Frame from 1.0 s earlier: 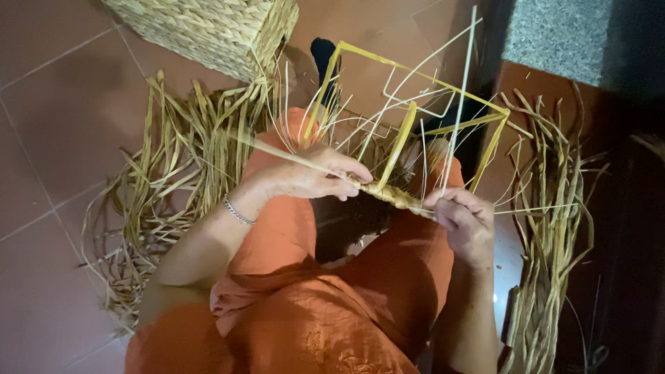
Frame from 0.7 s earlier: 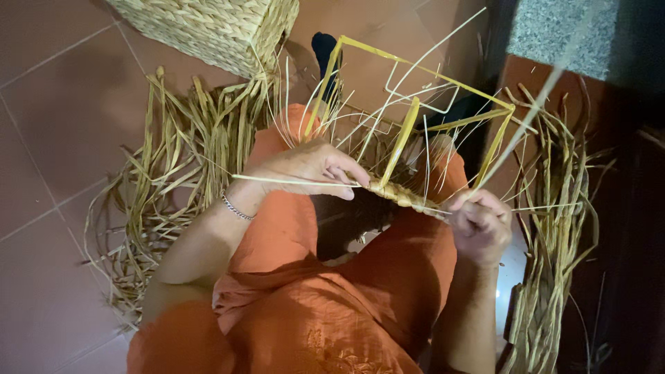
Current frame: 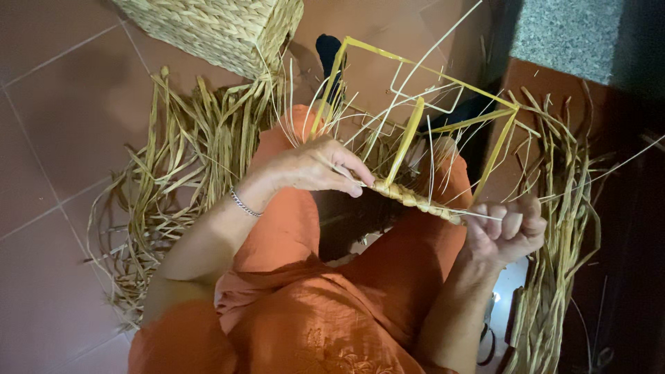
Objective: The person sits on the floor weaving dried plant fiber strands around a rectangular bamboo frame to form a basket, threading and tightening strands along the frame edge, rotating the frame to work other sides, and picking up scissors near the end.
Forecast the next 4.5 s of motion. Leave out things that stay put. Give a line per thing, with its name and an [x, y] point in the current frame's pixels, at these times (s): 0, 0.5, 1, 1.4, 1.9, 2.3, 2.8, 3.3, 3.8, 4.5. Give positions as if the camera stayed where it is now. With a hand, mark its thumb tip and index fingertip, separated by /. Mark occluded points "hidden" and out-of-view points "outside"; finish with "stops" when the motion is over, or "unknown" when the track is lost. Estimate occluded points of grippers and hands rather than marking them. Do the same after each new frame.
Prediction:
yellow rectangular basket frame with partial weaving: [407, 140] [408, 133] [404, 132] [406, 133] [402, 131] [401, 134] [394, 138] [390, 142] [367, 152] [391, 139]
black scissors: [486, 335] [486, 335] [486, 335] [486, 335] [486, 335] [486, 335] [486, 335] [486, 335] [471, 336] [487, 328]
thin pale strand: [592, 181] [574, 174] [496, 110] [447, 69] [455, 34] [456, 15] [465, 17] [432, 13] [426, 8] [418, 2]
left hand: [356, 193]/[369, 183] [377, 167]/[381, 139] [381, 168]/[383, 143] [381, 169]/[386, 128] [409, 120]/[423, 83] [446, 108]/[444, 101] [447, 108]/[444, 106] [428, 100]/[434, 99] [394, 102]/[395, 102] [431, 78]/[437, 77]
right hand: [531, 213]/[527, 227] [490, 196]/[489, 170] [426, 148]/[423, 143] [419, 148]/[428, 130] [431, 135]/[426, 139] [427, 136]/[421, 141] [425, 138]/[421, 141] [454, 197]/[458, 189] [464, 341]/[472, 340] [481, 323]/[495, 327]

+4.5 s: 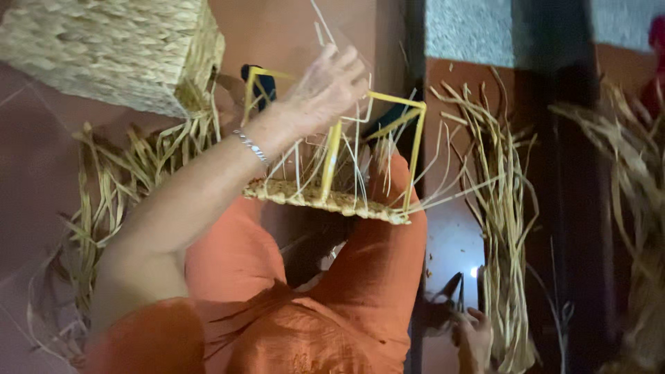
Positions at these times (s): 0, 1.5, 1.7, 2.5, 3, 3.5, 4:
black scissors: [459, 306] [391, 128] [394, 130] [397, 131] [537, 240] [456, 283] [468, 290]
thin pale strand: [324, 25] [341, 6] [338, 6] [331, 23] [381, 58] [445, 246] [442, 293]
left hand: [353, 90]/[358, 88] [365, 93]/[362, 94] [364, 92]/[362, 93] [360, 88]/[364, 84] [373, 147]/[387, 132] [385, 299]/[404, 301] [407, 336]/[417, 339]
right hand: [455, 303]/[468, 303] [390, 145]/[416, 124] [392, 152]/[409, 127] [398, 151]/[422, 142] [529, 243]/[512, 233] [442, 282]/[468, 275] [448, 301]/[435, 290]

